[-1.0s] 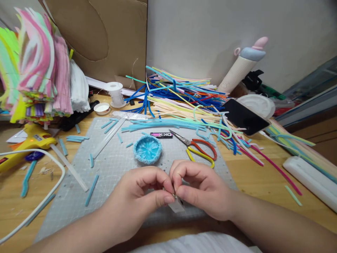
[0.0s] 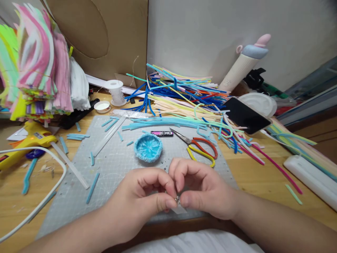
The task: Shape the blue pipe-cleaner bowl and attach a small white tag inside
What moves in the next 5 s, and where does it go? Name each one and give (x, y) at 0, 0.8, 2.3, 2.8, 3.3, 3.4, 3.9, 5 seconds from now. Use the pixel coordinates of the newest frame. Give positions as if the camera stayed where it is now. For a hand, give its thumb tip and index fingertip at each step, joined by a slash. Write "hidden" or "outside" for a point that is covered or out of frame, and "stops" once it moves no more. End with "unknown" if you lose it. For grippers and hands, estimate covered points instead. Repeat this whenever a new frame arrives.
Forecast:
small white tag with wire: (179, 209) (180, 211) (181, 211) (181, 205) (180, 208) (180, 208) (181, 206) (174, 217)
left hand: (181, 202)/(172, 205) (181, 201)/(174, 205) (181, 199)/(173, 198) (181, 196)/(173, 195) (181, 195)/(174, 194) (181, 195)/(174, 194) (181, 191)/(173, 190) (176, 188)/(173, 195)
right hand: (180, 205)/(183, 194) (182, 198)/(184, 200) (180, 195)/(184, 183) (182, 197)/(183, 182) (177, 202)/(185, 189) (179, 203)/(186, 188) (177, 197)/(183, 183) (177, 186)/(175, 185)

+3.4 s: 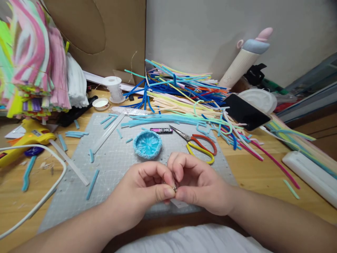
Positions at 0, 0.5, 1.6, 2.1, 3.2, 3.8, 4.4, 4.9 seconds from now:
small white tag with wire: (179, 202) (179, 200) (173, 212) (171, 216) (165, 231) (173, 210) (176, 180) (175, 179)
left hand: (179, 189)/(173, 189) (179, 186)/(171, 185) (175, 183)/(172, 190) (175, 189)/(172, 194) (174, 203)/(167, 206) (176, 187)/(167, 193) (172, 178)/(171, 182) (172, 181)/(171, 185)
right hand: (177, 197)/(184, 183) (176, 192)/(182, 178) (176, 181)/(174, 180) (175, 187)/(175, 186) (173, 203)/(179, 206) (173, 186)/(178, 191) (178, 176)/(177, 179) (179, 176)/(177, 181)

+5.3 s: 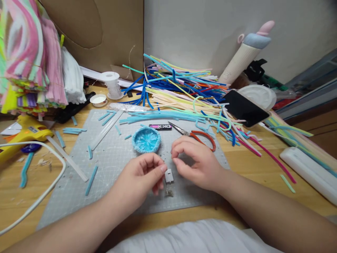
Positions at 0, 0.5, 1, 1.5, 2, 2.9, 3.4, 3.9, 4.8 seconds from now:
small white tag with wire: (169, 178) (167, 184) (174, 158) (173, 159) (172, 162) (169, 167) (167, 165) (164, 163) (163, 162)
left hand: (173, 165)/(165, 174) (162, 157)/(158, 161) (166, 160)/(163, 160) (169, 164)/(169, 165) (170, 167)/(169, 169) (162, 174)/(167, 179) (160, 174)/(166, 177) (161, 171)/(164, 176) (160, 171)/(163, 179)
right hand: (177, 159)/(176, 163) (170, 184)/(165, 182) (170, 164)/(167, 154) (171, 165)/(167, 155) (171, 168)/(167, 159) (180, 176)/(172, 178) (180, 176)/(170, 178) (176, 169)/(167, 171) (173, 167)/(165, 171)

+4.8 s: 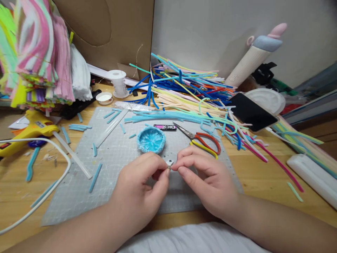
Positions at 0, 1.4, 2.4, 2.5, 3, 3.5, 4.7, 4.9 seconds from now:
small white tag with wire: (170, 163) (192, 200) (189, 205) (189, 205) (184, 196) (182, 191) (184, 179) (184, 181)
left hand: (166, 172)/(169, 180) (181, 182)/(177, 185) (185, 195)/(178, 197) (185, 196)/(178, 197) (185, 193)/(177, 200) (181, 188)/(179, 198) (179, 184)/(174, 191) (180, 185)/(174, 191)
right hand: (180, 168)/(172, 172) (187, 173)/(184, 174) (183, 192)/(185, 187) (183, 192)/(186, 187) (184, 192)/(190, 188) (185, 189)/(196, 193) (201, 196)/(178, 189) (202, 198)/(179, 195)

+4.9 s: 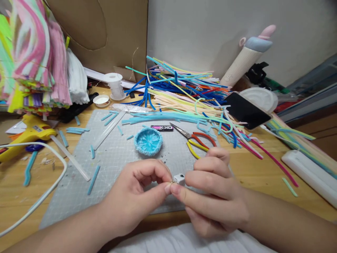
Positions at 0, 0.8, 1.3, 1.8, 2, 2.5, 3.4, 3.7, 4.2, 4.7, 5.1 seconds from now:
small white tag with wire: (179, 179) (184, 227) (184, 229) (183, 229) (182, 229) (182, 231) (185, 230) (186, 228) (185, 229) (184, 232) (186, 229)
left hand: (175, 184)/(170, 189) (179, 212)/(175, 215) (178, 215)/(176, 215) (181, 219)/(174, 218) (182, 222)/(174, 222) (182, 222)/(175, 221) (182, 219)/(177, 218) (181, 220)/(176, 218) (180, 222)/(177, 218) (179, 221)/(175, 223) (182, 225)/(175, 222)
right hand: (195, 195)/(173, 193) (177, 205)/(180, 199) (179, 210)/(180, 200) (177, 211)/(182, 203) (176, 211)/(183, 202) (180, 219)/(184, 200) (182, 221)/(190, 202) (184, 221)/(190, 203) (182, 219)/(190, 203) (182, 220)/(191, 205) (181, 223)/(194, 208)

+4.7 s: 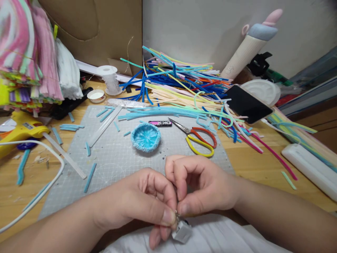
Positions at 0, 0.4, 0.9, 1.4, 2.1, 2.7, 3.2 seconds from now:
small white tag with wire: (182, 232) (184, 229) (183, 226) (183, 225) (184, 196) (177, 178) (180, 177)
left hand: (177, 221)/(172, 221) (180, 225)/(172, 221) (181, 225)/(172, 221) (182, 220)/(173, 216) (176, 196)/(169, 195) (175, 188)/(168, 190) (175, 188)/(171, 192)
right hand: (179, 219)/(189, 203) (179, 222)/(193, 206) (176, 215)/(193, 202) (178, 218)/(193, 197) (178, 193)/(189, 186) (190, 196)/(176, 196) (197, 196)/(182, 195)

